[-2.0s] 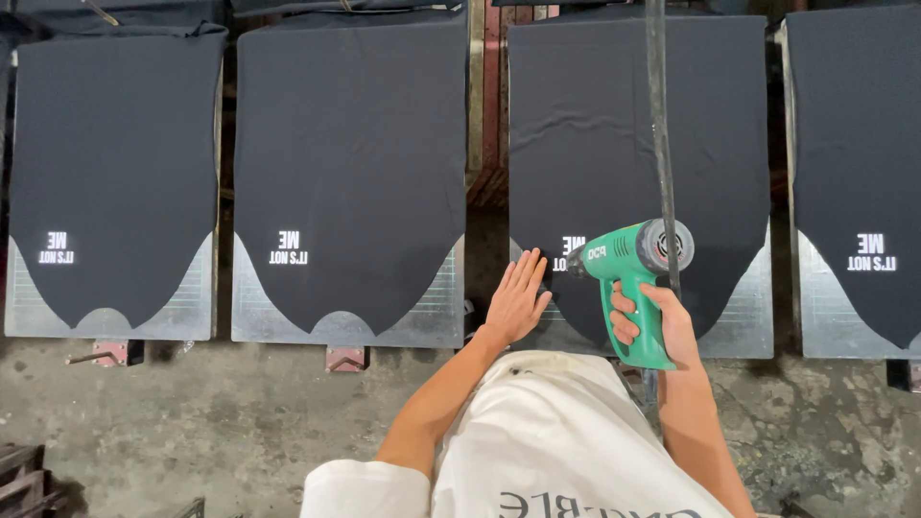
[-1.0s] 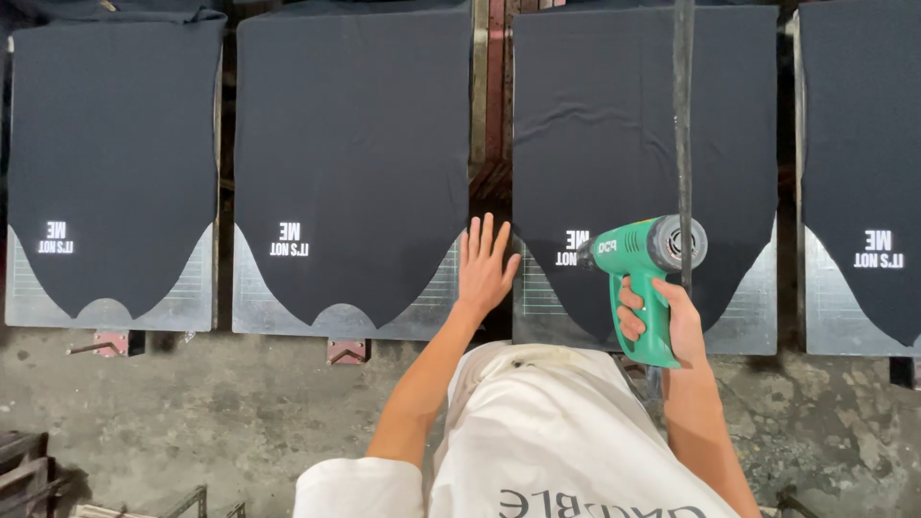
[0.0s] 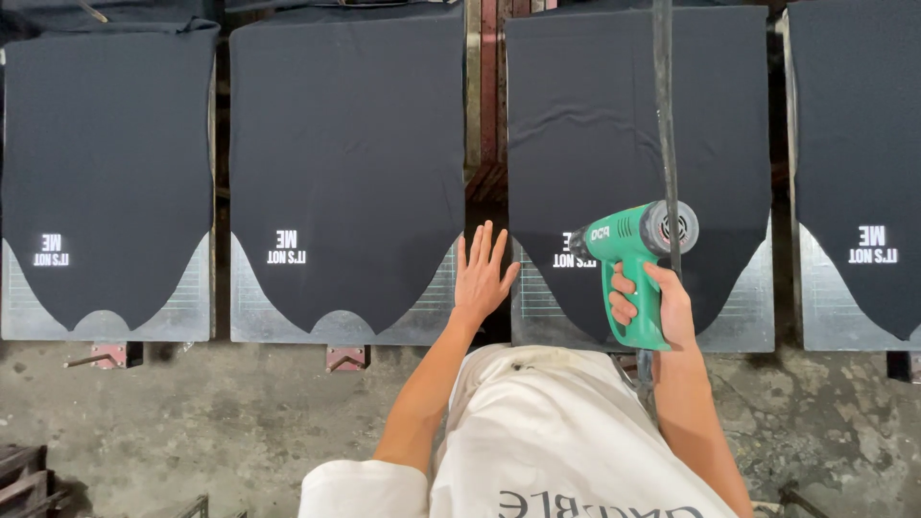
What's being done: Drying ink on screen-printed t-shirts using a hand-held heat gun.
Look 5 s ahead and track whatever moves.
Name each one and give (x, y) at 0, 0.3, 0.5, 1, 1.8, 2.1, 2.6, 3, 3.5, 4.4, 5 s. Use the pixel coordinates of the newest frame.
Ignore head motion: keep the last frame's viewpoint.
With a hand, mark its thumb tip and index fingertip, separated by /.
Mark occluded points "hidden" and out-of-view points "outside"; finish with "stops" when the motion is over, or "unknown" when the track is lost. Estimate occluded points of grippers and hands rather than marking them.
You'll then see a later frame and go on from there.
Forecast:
green heat gun: (632, 249) (631, 243) (631, 240) (629, 233) (642, 243) (645, 254) (659, 261) (661, 262) (652, 260) (664, 267) (651, 245)
left hand: (520, 264)/(506, 231) (519, 264)/(512, 232) (518, 264)/(515, 234) (516, 263)/(515, 234) (516, 264)/(515, 236) (517, 264)/(516, 235) (519, 262)/(517, 234) (520, 262)/(518, 235) (521, 277)/(519, 248) (524, 278)/(521, 248) (522, 289)/(518, 264)
right hand: (646, 265)/(617, 269) (645, 258)/(616, 261) (645, 255)/(616, 258) (642, 250)/(614, 251) (655, 258)/(628, 260) (659, 270)/(628, 271) (673, 278)/(643, 278) (676, 279)/(645, 279) (667, 276)/(637, 277) (685, 283)/(651, 285) (668, 261)/(638, 263)

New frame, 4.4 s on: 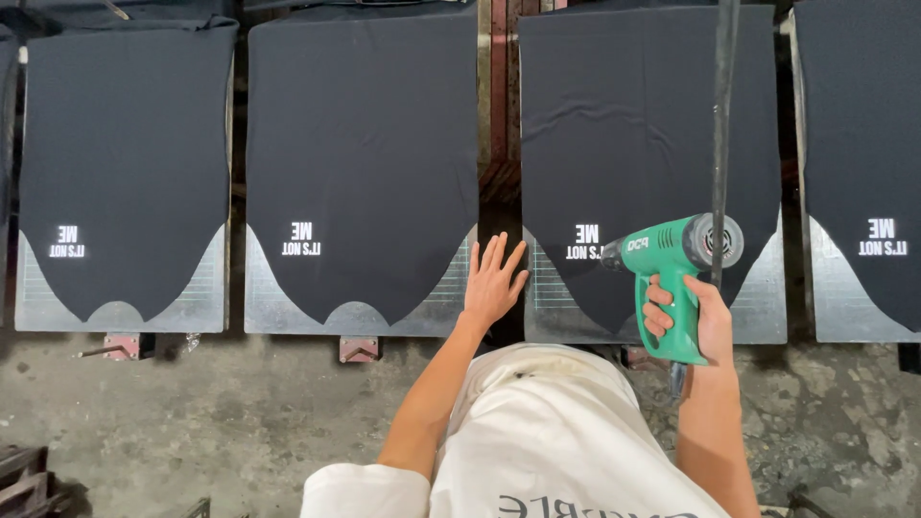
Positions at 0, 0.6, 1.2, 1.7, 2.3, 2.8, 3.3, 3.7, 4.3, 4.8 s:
green heat gun: (668, 262) (655, 239) (614, 275) (552, 315) (594, 305) (570, 290) (575, 272) (606, 272) (616, 270) (618, 255)
left hand: (527, 272)/(525, 243) (525, 284)/(521, 259) (503, 297)/(496, 265) (466, 264)/(459, 239) (477, 286)/(462, 259) (490, 289)/(479, 260) (492, 294)/(479, 262) (516, 299)/(505, 265) (481, 274)/(467, 244) (481, 265)/(469, 237)
right hand: (688, 278)/(654, 279) (672, 256)/(641, 258) (610, 296)/(597, 295) (541, 339)/(533, 324) (594, 327)/(574, 322) (569, 311)/(554, 307) (574, 292)/(557, 289) (607, 291)/(588, 287) (619, 291)/(597, 287) (623, 274)/(600, 270)

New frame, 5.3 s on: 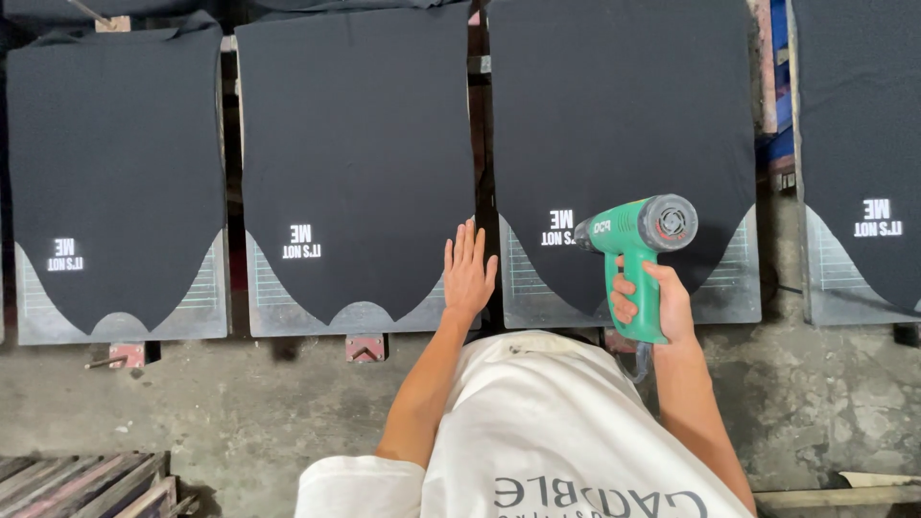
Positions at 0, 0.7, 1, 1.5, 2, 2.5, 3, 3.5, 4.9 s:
green heat gun: (636, 245) (630, 252) (631, 248) (631, 243) (630, 236) (637, 236) (636, 240) (625, 237) (623, 230)
right hand: (645, 262)/(617, 261) (642, 273)/(613, 271) (640, 269)/(613, 267) (641, 262)/(613, 261) (640, 256)/(612, 254) (650, 254)/(621, 254) (650, 258)/(618, 258) (659, 247)/(614, 257) (665, 229)/(607, 247)

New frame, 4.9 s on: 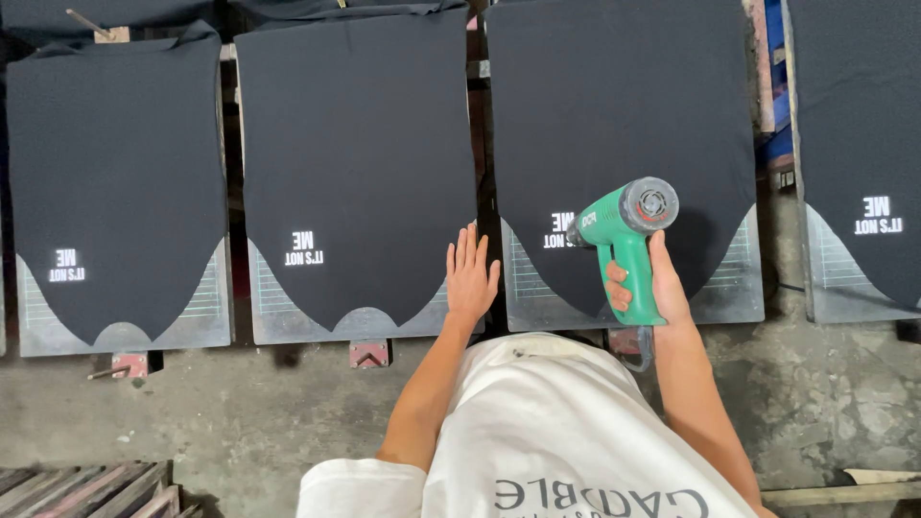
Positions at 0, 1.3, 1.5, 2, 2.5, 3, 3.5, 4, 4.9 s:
green heat gun: (622, 230) (604, 239) (600, 239) (600, 234) (599, 228) (601, 225) (610, 231) (602, 235) (621, 229)
right hand: (664, 228)/(607, 248) (646, 238)/(593, 246) (639, 240)/(587, 247) (637, 235)/(587, 247) (638, 226)/(585, 240) (640, 223)/(587, 235) (649, 234)/(598, 241) (657, 237)/(610, 220) (677, 231)/(634, 208)

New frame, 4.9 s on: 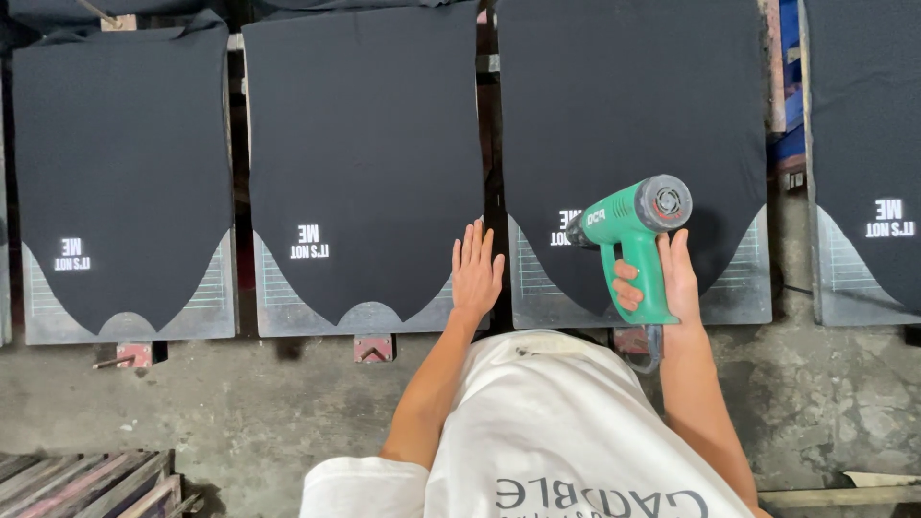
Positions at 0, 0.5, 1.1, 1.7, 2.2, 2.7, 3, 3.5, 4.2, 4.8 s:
green heat gun: (630, 229) (627, 235) (609, 238) (611, 224) (618, 227) (620, 234) (623, 234) (624, 225) (633, 227) (643, 235)
right hand: (687, 232)/(643, 208) (683, 239)/(639, 216) (664, 238)/(621, 217) (663, 226)/(623, 201) (668, 229)/(627, 202) (671, 239)/(629, 212) (670, 238)/(633, 212) (676, 228)/(638, 202) (685, 229)/(649, 203) (697, 239)/(664, 211)

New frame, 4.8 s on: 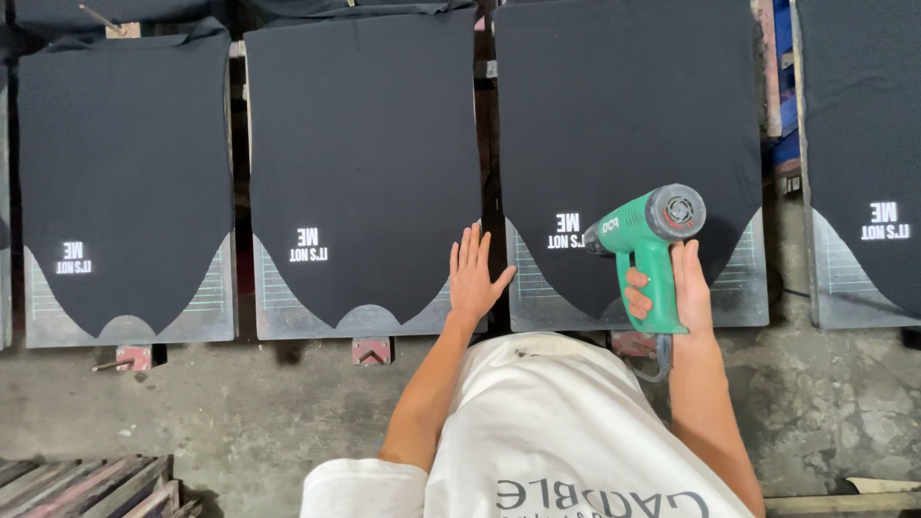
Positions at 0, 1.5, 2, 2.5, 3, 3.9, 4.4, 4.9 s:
green heat gun: (643, 237) (640, 238) (635, 215) (634, 205) (624, 202) (626, 214) (628, 206) (627, 200)
right hand: (697, 241)/(663, 213) (697, 243)/(656, 216) (688, 218)/(650, 194) (688, 208)/(648, 184) (679, 204)/(636, 181) (678, 217)/(639, 192) (681, 208)/(644, 182) (677, 202)/(642, 176)

